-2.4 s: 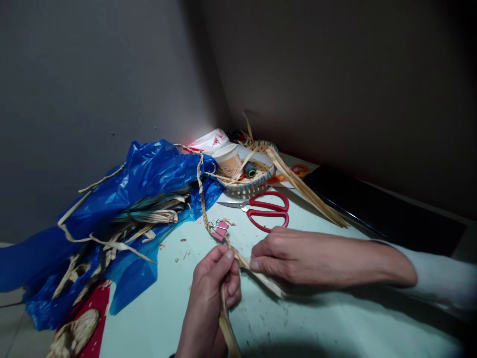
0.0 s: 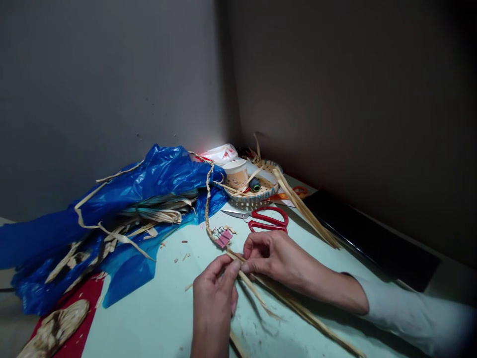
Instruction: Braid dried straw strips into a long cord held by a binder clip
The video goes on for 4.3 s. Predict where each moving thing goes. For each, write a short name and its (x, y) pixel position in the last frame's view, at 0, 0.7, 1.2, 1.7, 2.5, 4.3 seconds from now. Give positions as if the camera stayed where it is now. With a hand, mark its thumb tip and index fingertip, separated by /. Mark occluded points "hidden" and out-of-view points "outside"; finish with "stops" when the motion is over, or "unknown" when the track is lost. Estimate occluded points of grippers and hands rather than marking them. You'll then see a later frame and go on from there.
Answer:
long dried straw strip: (294, 303) (296, 295) (299, 301) (304, 307) (296, 326) (287, 329)
left hand: (243, 258)/(242, 261) (246, 265)/(243, 269) (248, 266)/(245, 271) (247, 265)/(243, 270) (247, 262)/(242, 272) (245, 264)/(245, 275)
right hand: (244, 270)/(248, 265) (254, 265)/(253, 275) (251, 263)/(253, 270) (249, 262)/(252, 271) (244, 265)/(243, 265) (426, 252)/(389, 223)

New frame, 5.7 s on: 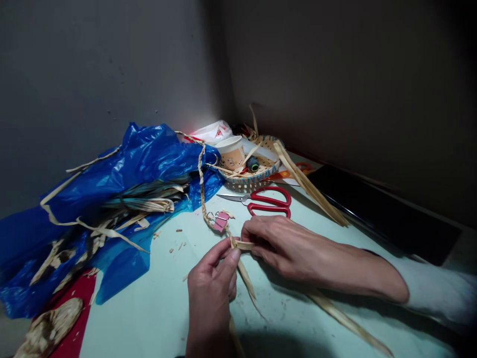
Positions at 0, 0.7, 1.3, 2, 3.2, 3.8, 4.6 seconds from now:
long dried straw strip: (320, 300) (242, 245) hidden hidden hidden hidden (244, 307)
left hand: (243, 247)/(234, 239) (243, 247)/(233, 242) (242, 244)/(235, 246) (241, 245)/(237, 245) (245, 251)/(240, 256) (243, 249)/(241, 249) (246, 249)/(237, 244)
right hand: (250, 248)/(252, 254) (253, 249)/(259, 263) (274, 201)/(283, 207) (243, 244)/(246, 257) (250, 260)/(253, 265) (253, 267)/(252, 277) (245, 248)/(242, 246)

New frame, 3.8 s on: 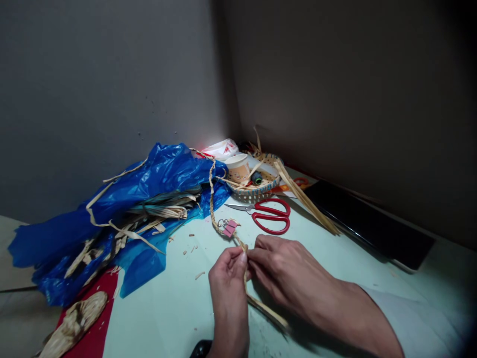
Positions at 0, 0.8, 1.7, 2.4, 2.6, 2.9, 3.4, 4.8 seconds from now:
long dried straw strip: hidden (249, 297) (273, 301) (261, 302) (262, 304) (268, 302) (297, 309) (248, 311)
left hand: (248, 250)/(247, 251) (251, 250)/(243, 247) (251, 252)/(239, 250) (248, 252)/(236, 252) (248, 252)/(237, 252) (244, 256)/(235, 250) (245, 257)/(241, 259) (260, 256)/(260, 260)
right hand: (257, 265)/(256, 275) (250, 248)/(247, 248) (257, 256)/(262, 265) (254, 250)/(259, 259) (251, 253)/(254, 263) (247, 253)/(257, 266) (251, 258)/(252, 262) (250, 251)/(256, 260)

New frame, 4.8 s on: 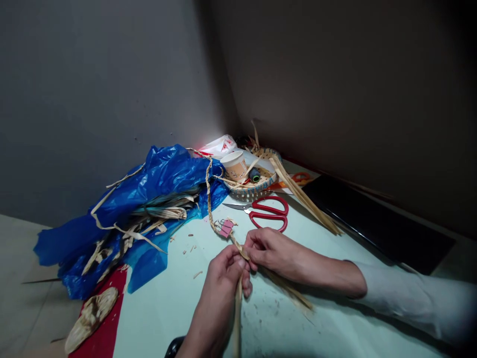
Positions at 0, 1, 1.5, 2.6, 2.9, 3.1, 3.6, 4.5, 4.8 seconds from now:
left hand: (252, 259)/(253, 262) (248, 248)/(244, 270) (247, 247)/(244, 270) (247, 249)/(245, 265) (247, 254)/(248, 257) (248, 256)/(246, 259) (245, 256)/(238, 249) (274, 291)/(276, 285) (236, 258)/(236, 255)
right hand: (244, 253)/(250, 262) (258, 249)/(265, 261) (274, 195)/(279, 205) (251, 265)/(253, 273) (250, 290)/(243, 290) (245, 260)/(242, 254) (239, 260)/(241, 267) (241, 259)/(248, 280) (242, 257)/(252, 270)

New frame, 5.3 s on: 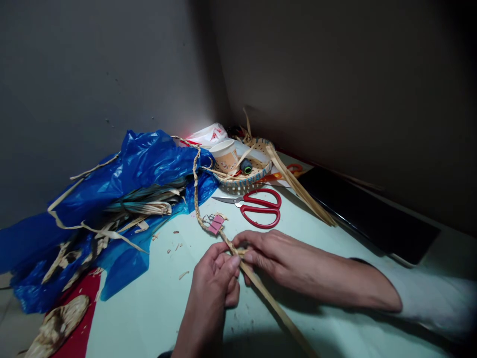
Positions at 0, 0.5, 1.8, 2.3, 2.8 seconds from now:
left hand: (244, 251)/(241, 251) (238, 256)/(241, 279) (240, 265)/(247, 281) (245, 281)/(257, 296) unknown
right hand: (248, 255)/(242, 262) (245, 257)/(261, 283) (240, 260)/(250, 277) (237, 262)/(257, 281) (238, 268)/(251, 285)

